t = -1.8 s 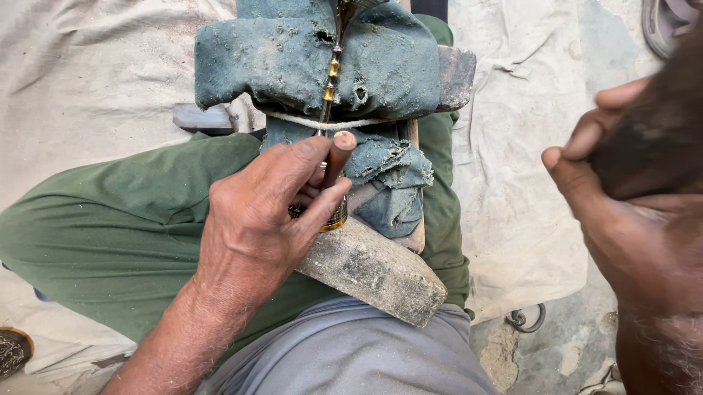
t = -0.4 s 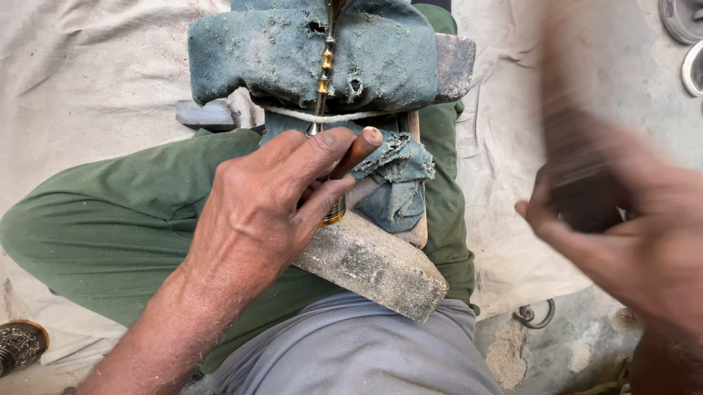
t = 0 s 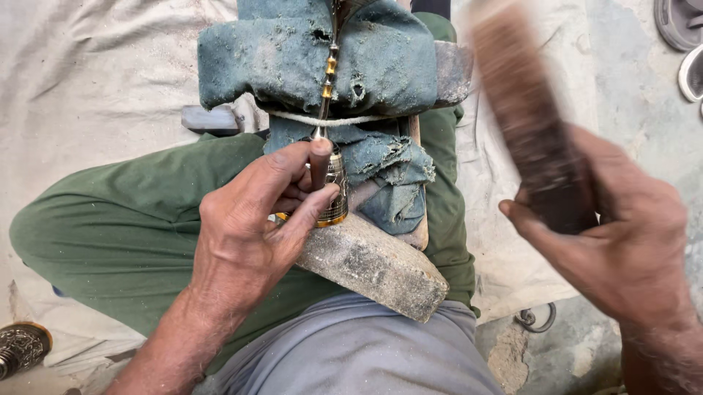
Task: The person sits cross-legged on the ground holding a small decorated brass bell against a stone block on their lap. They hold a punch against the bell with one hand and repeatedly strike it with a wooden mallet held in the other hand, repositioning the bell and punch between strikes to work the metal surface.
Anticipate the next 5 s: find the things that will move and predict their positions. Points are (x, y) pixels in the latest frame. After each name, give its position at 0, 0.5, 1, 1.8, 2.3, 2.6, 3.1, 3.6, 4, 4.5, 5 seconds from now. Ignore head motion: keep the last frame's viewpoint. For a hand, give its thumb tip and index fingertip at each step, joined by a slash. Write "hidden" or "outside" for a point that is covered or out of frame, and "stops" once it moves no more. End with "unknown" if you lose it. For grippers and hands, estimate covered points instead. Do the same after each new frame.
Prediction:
small brown punch: (319, 167) (302, 183) (213, 175) (236, 166) (224, 158) (220, 168) (241, 157) (263, 161) (280, 154) (286, 154) (243, 152)
engraved goblet-shaped brass bell: (322, 123) (322, 123) (322, 123) (311, 113) stops
left hand: (334, 193)/(321, 141) (324, 193)/(299, 166) (244, 190)/(209, 150) (243, 196)/(235, 144) (255, 179)/(212, 129) (259, 182)/(201, 145) (272, 174)/(217, 128) (287, 179)/(249, 141) (302, 171)/(267, 117) (315, 156)/(301, 120) (268, 180)/(233, 122)
right hand: (515, 210)/(545, 148) (510, 197)/(545, 104) (429, 221)/(439, 177) (363, 233)/(362, 189) (397, 228)/(403, 165) (468, 110)/(445, 38) (491, 71)/(438, 52) (483, 112)/(413, 22) (482, 97)/(443, 39) (518, 114)/(479, 45) (516, 118)/(490, 54)

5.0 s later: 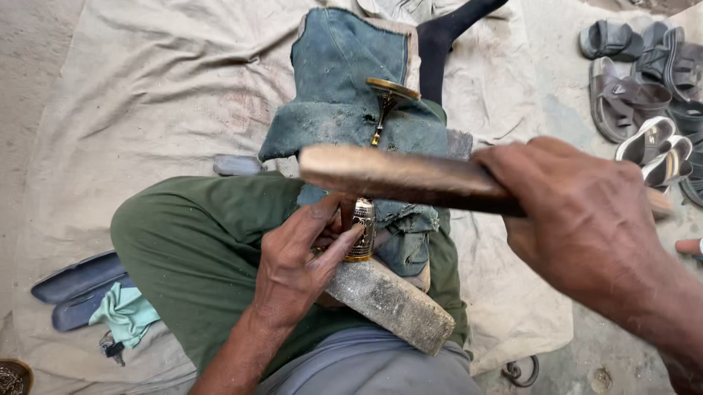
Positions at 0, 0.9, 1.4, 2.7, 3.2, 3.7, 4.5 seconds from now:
small brown punch: (347, 213) (346, 213) (314, 221) hidden hidden (348, 252) (314, 229)
left hand: (359, 232)/(347, 194) (354, 234)/(347, 194) (336, 230)/(315, 205) (340, 224)/(315, 198) (342, 198)/(323, 186) (362, 253)/(342, 242) (342, 190)/(329, 206)
right hand: (519, 204)/(502, 167) (504, 203)/(500, 173) (515, 192)/(516, 163) (541, 178)/(542, 143) (443, 247)/(440, 237) (443, 228)/(439, 213) (432, 198)/(441, 195)

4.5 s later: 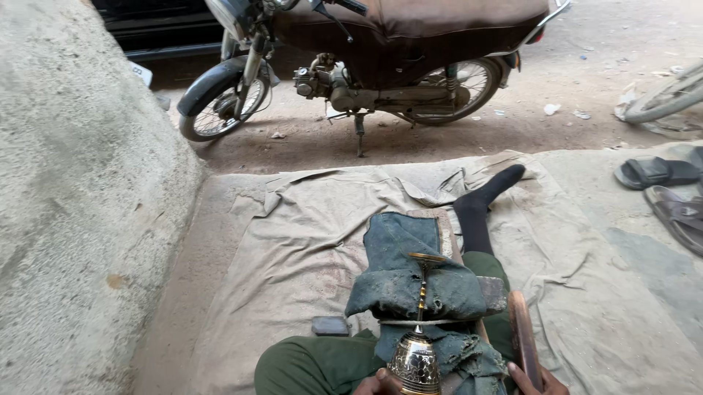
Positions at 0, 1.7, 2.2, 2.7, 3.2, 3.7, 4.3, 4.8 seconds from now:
small brown punch: (390, 381) hidden hidden hidden (363, 360) (363, 355) (369, 362) (368, 362)
right hand: (504, 350)/(517, 347) (521, 337)/(524, 336) (529, 343)/(525, 338) (523, 349)/(521, 377) (513, 358)/(507, 366) (508, 355)/(507, 358) (518, 358)/(513, 361) (519, 357)/(512, 368)

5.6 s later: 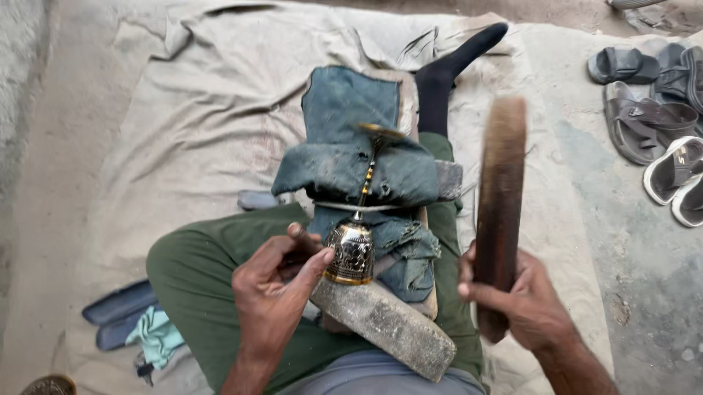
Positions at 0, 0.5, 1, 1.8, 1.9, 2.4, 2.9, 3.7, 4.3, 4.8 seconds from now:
small brown punch: (306, 240) (333, 234) (360, 245) (374, 251) (374, 248) (377, 247) (380, 250) (381, 250) (381, 256) (349, 253)
left hand: (322, 257)/(315, 243) (348, 249)/(332, 223) (371, 253)/(355, 237) (386, 255)/(371, 241) (385, 256)/(373, 237) (387, 258)/(377, 234) (385, 262)/(378, 240) (384, 265)/(382, 238) (381, 265)/(378, 239) (369, 261)/(347, 242)
right hand: (462, 288)/(466, 259) (475, 235)/(479, 209) (502, 227)/(481, 199) (494, 236)/(475, 209) (493, 238)/(477, 204) (494, 240)/(490, 209) (514, 246)/(506, 224) (520, 259)/(518, 236) (526, 260)/(522, 241) (517, 241)/(503, 215)

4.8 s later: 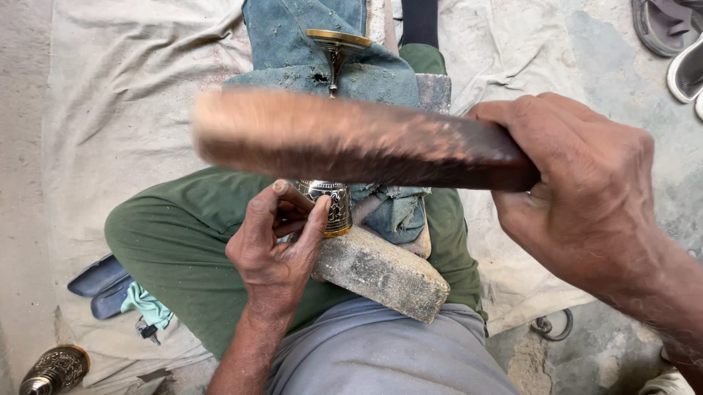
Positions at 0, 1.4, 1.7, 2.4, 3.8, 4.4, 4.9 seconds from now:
small brown punch: (297, 199) (255, 181) (267, 180) (264, 177) (341, 178) (339, 174) (332, 172)
engraved goblet-shaped brass bell: (327, 182) (314, 145) (312, 136) stops
left hand: (324, 205)/(291, 185) (275, 197)/(255, 164) (295, 188)/(263, 167) (290, 183)/(264, 155) (328, 205)/(353, 162) (327, 203)/(349, 156) (324, 199)/(336, 150)
right hand: (506, 158)/(485, 122) (383, 214)/(373, 186) (436, 148)/(440, 131) (463, 101)/(478, 45) (460, 221)/(477, 204) (459, 215)/(471, 191) (459, 203)/(475, 183)

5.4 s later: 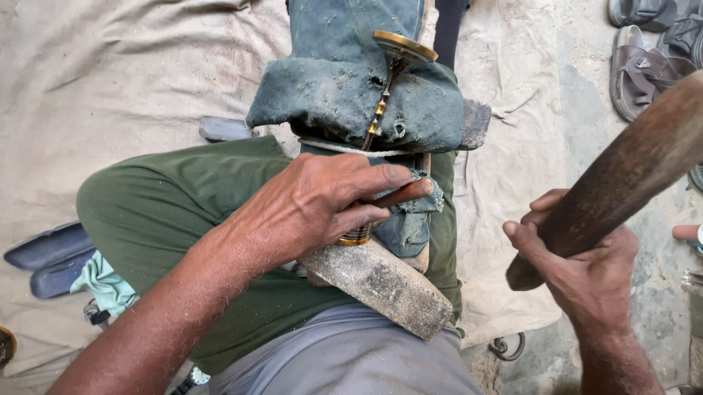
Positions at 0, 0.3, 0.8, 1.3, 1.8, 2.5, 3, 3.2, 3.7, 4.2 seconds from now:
small brown punch: (400, 195) (396, 194) (383, 195) (382, 194) (379, 194) (396, 218) (335, 206) (309, 193) (340, 163) (351, 168)
left hand: (388, 219)/(413, 170) (382, 219)/(406, 171) (372, 221)/(397, 173) (364, 223)/(396, 176) (365, 224)/(388, 180) (372, 227)/(406, 205) (324, 222)/(333, 192) (309, 216)/(307, 173) (355, 190)/(337, 141) (370, 189)/(346, 146)
right hand: (507, 232)/(525, 216) (502, 236)/(517, 215) (497, 234)/(512, 211) (492, 236)/(510, 216) (508, 235)/(524, 223) (463, 250)/(480, 251) (395, 247)/(392, 224) (413, 252)/(418, 231) (484, 213)/(499, 189) (551, 137)/(551, 100)

